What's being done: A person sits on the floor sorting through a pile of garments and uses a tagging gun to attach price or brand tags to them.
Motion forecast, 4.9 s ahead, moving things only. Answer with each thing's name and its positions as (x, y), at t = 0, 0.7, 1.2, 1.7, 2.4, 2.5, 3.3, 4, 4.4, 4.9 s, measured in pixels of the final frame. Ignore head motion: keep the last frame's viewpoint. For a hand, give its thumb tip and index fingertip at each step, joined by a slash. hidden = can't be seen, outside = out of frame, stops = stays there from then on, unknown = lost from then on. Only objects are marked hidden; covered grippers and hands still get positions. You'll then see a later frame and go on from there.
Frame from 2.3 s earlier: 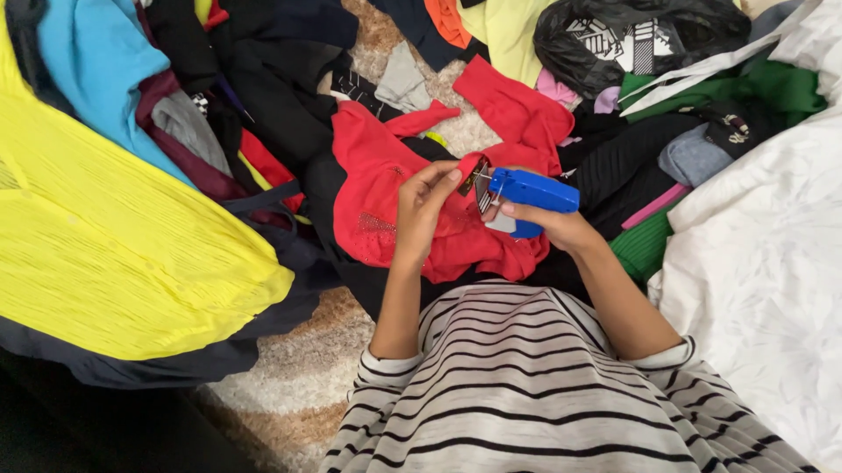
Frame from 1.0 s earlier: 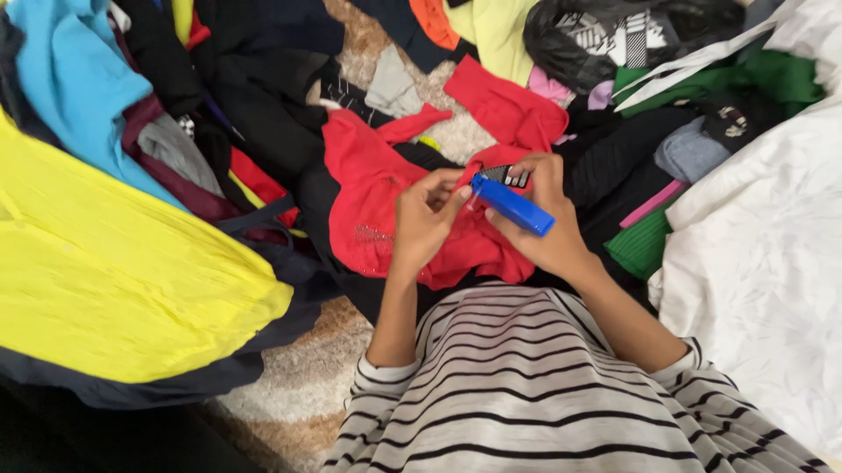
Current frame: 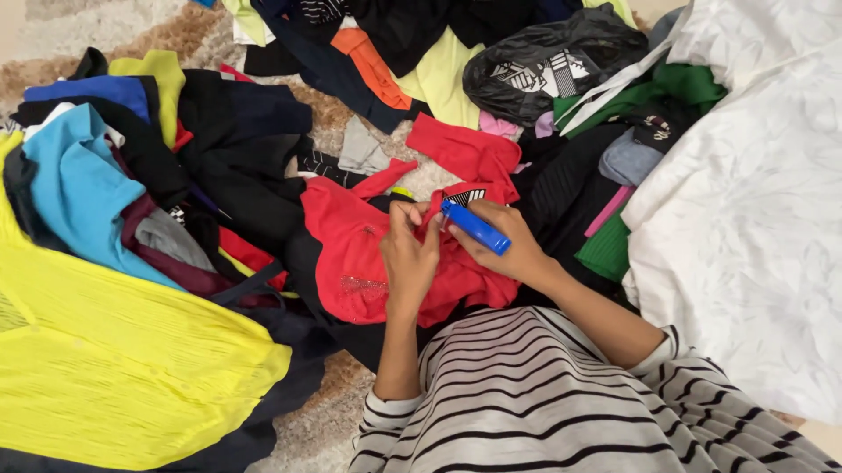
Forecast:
red blouse: (395, 243) (417, 242) (432, 235) (444, 233) (446, 247) (454, 257) (439, 247) (449, 201) stops
blue tagging gun: (476, 227) (464, 229) (497, 197) (547, 79) (552, 90) stops
black-and-white striped tag: (464, 198) (455, 202) (421, 189) (439, 221) (479, 250) (493, 245) (489, 233) (468, 148) stops
left hand: (437, 217)/(416, 225) (432, 207)/(423, 207) (393, 196)/(397, 198) (413, 213)/(419, 200) (469, 250)/(453, 228) (452, 252)/(437, 230) (313, 244)/(311, 210) (400, 189)/(389, 185) (389, 162)/(357, 137) (386, 151)/(379, 153)
right hand: (451, 229)/(466, 233) (457, 248)/(462, 219) (492, 223)/(496, 191) (527, 121)/(550, 80) (509, 231)/(484, 216) (524, 230)/(514, 223) (573, 177)/(594, 169) (535, 161)/(546, 141) (527, 159)/(553, 130) (518, 144)/(526, 136)

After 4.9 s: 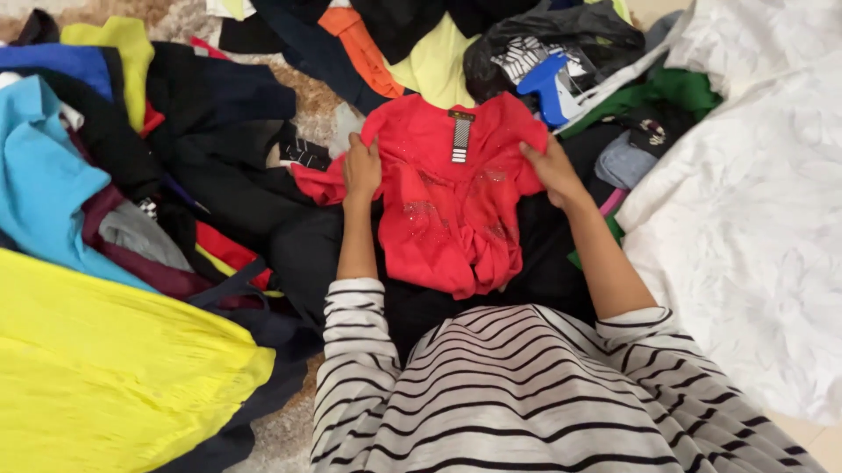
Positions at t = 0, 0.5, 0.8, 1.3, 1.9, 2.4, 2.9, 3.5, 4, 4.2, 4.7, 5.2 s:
red blouse: (447, 191) (451, 218) (609, 242) (755, 334) (823, 202) (813, 209) (821, 203) (753, 178) stops
sheer black garment: hidden outside outside outside outside outside outside outside outside outside outside (443, 199)
black-and-white striped tag: (460, 139) (458, 153) (620, 188) outside outside outside outside hidden hidden hidden hidden hidden
left hand: (373, 138)/(364, 140) (439, 197)/(427, 170) (538, 253)/(549, 216) (771, 237)/(727, 250) outside (760, 197)/(794, 159) (645, 236)/(667, 205) (435, 190)/(425, 173) (413, 58)/(411, 32) (413, 53)/(418, 32) (401, 59)/(420, 53) (408, 137)/(446, 132)
right hand: (513, 138)/(520, 129) (496, 218)/(504, 176) (708, 287)/(710, 222) outside outside outside (711, 227)/(721, 227) (518, 147)/(522, 150) outside outside outside (456, 292)/(458, 274)

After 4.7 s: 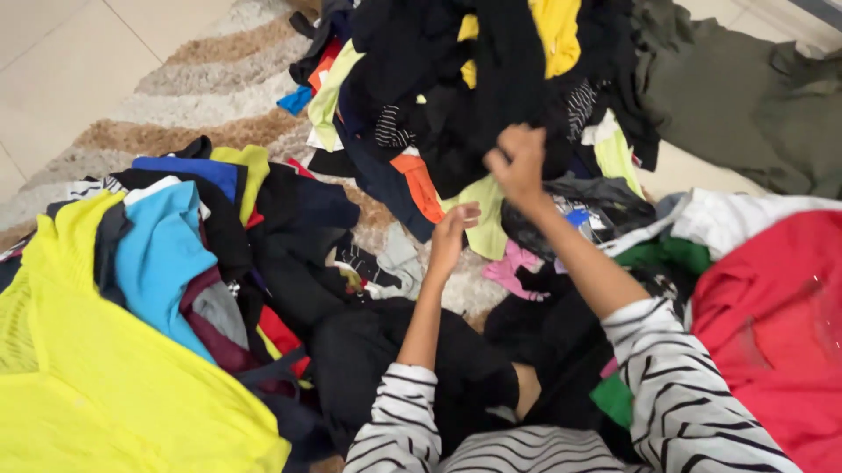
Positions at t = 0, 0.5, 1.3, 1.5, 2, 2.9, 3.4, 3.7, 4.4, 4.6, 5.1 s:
sheer black garment: (510, 85) (479, 327) (525, 422) (509, 442) outside (447, 438) (445, 321) (460, 324) (463, 355) (464, 409) (460, 370)
left hand: (458, 206)/(473, 202) (457, 268)/(488, 267) outside/(368, 455) outside/(319, 467) outside outside (320, 360)/(319, 338) (390, 380)/(372, 374) (288, 466)/outside outside (379, 402)/(363, 388)
right hand: (491, 152)/(498, 156) (486, 421)/(490, 402) (619, 431)/(658, 374) (661, 469)/(715, 388) outside/(661, 468) (598, 410)/(616, 371) (584, 289)/(603, 255) (542, 333)/(560, 309) (613, 385)/(640, 381) (690, 465)/(718, 456) (529, 356)/(542, 327)

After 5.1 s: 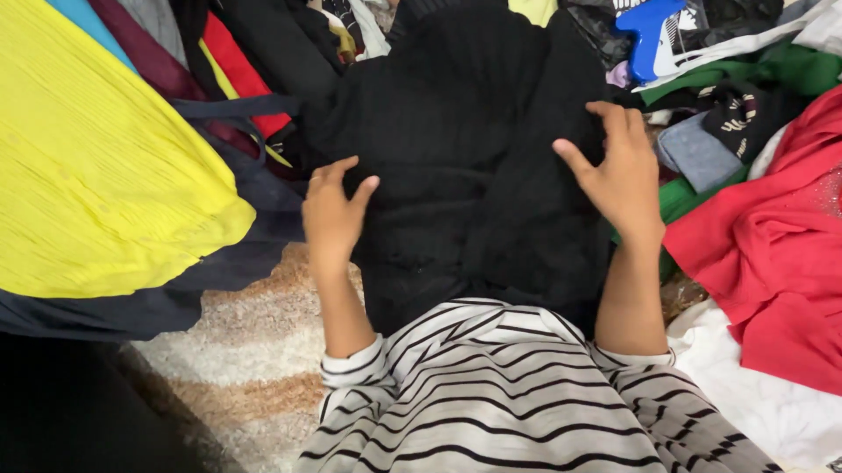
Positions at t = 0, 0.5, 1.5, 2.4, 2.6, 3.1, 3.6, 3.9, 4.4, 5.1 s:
sheer black garment: (467, 164) (460, 167) (517, 209) (334, 372) (337, 270) (482, 149) (479, 150) (477, 165) (516, 179) (500, 186)
left hand: (366, 177)/(349, 160) (364, 150)/(338, 141) (485, 125)/(537, 109) (271, 116)/(215, 54) (223, 115)/(126, 41) (378, 155)/(350, 129) (410, 147)/(404, 153) (538, 116)/(526, 120) (524, 80)/(515, 45) (404, 122)/(389, 89)
right hand: (563, 146)/(594, 109) (567, 160)/(587, 114) (528, 345)/(500, 349) (497, 368)/(544, 353) (572, 255)/(599, 249) (619, 165)/(643, 158) (583, 136)/(623, 110) (564, 173)/(625, 133) (625, 222)/(638, 186) (651, 172)/(665, 152)

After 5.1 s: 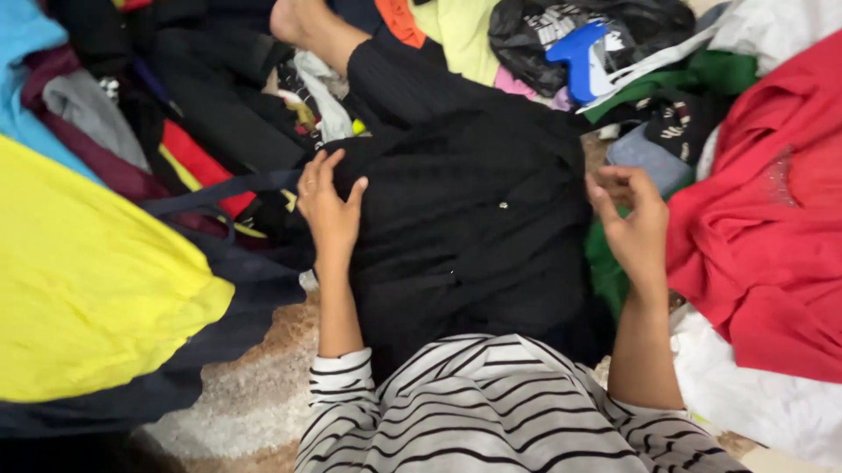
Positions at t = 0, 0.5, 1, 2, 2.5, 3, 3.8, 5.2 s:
sheer black garment: (460, 223) (441, 225) (446, 222) (448, 215) (450, 213) (443, 219) (450, 226) (442, 235)
black-and-white striped tag: hidden hidden hidden hidden (554, 15) (589, 18) (569, 196) (570, 249)
left hand: (362, 177)/(343, 151) (292, 200)/(295, 198) (360, 168)/(369, 159) (430, 148)/(436, 151) (430, 145)/(436, 148) (437, 150)/(442, 145) (479, 120)/(475, 116) (457, 207)/(450, 173)
right hand: (599, 189)/(607, 170) (557, 150)/(553, 144) (553, 141)/(547, 132) (537, 28)/(546, 18) (549, 18)/(562, 5) (603, 16)/(603, 7) (581, 171)/(568, 172) (563, 227)/(564, 233)

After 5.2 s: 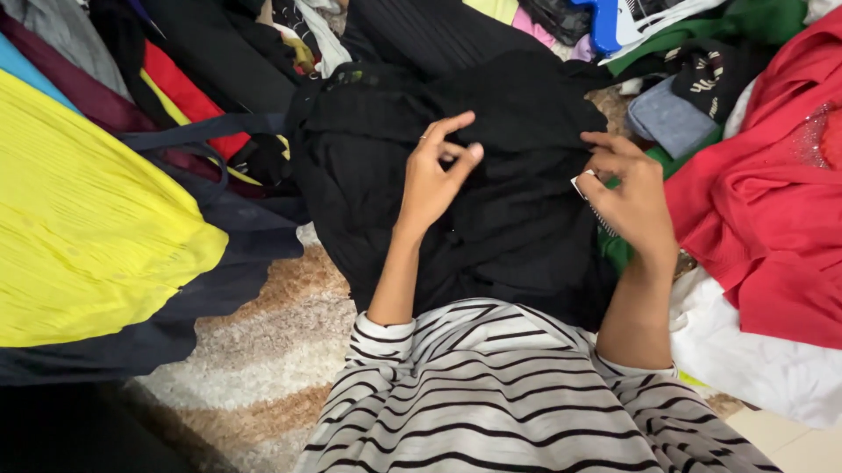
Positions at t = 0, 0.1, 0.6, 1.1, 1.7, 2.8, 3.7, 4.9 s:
sheer black garment: (454, 184) (453, 183) (452, 189) (450, 194) (453, 191) (462, 190) (448, 185) (444, 200)
black-and-white striped tag: (591, 201) (594, 203) (551, 158) (526, 134) (532, 123) (485, 113) (525, 150) (474, 173)
left hand: (472, 153)/(466, 115) (464, 133)/(462, 124) (464, 113)/(462, 92) (469, 101)/(461, 70) (476, 114)/(472, 105) (485, 124)/(475, 120) (464, 148)/(466, 99) (451, 130)/(436, 106)
right hand: (585, 177)/(585, 184) (586, 180)/(588, 187) (552, 138)/(549, 141) (540, 111)/(532, 108) (557, 88)/(544, 100) outside (509, 126)/(508, 125) (493, 168)/(488, 165)

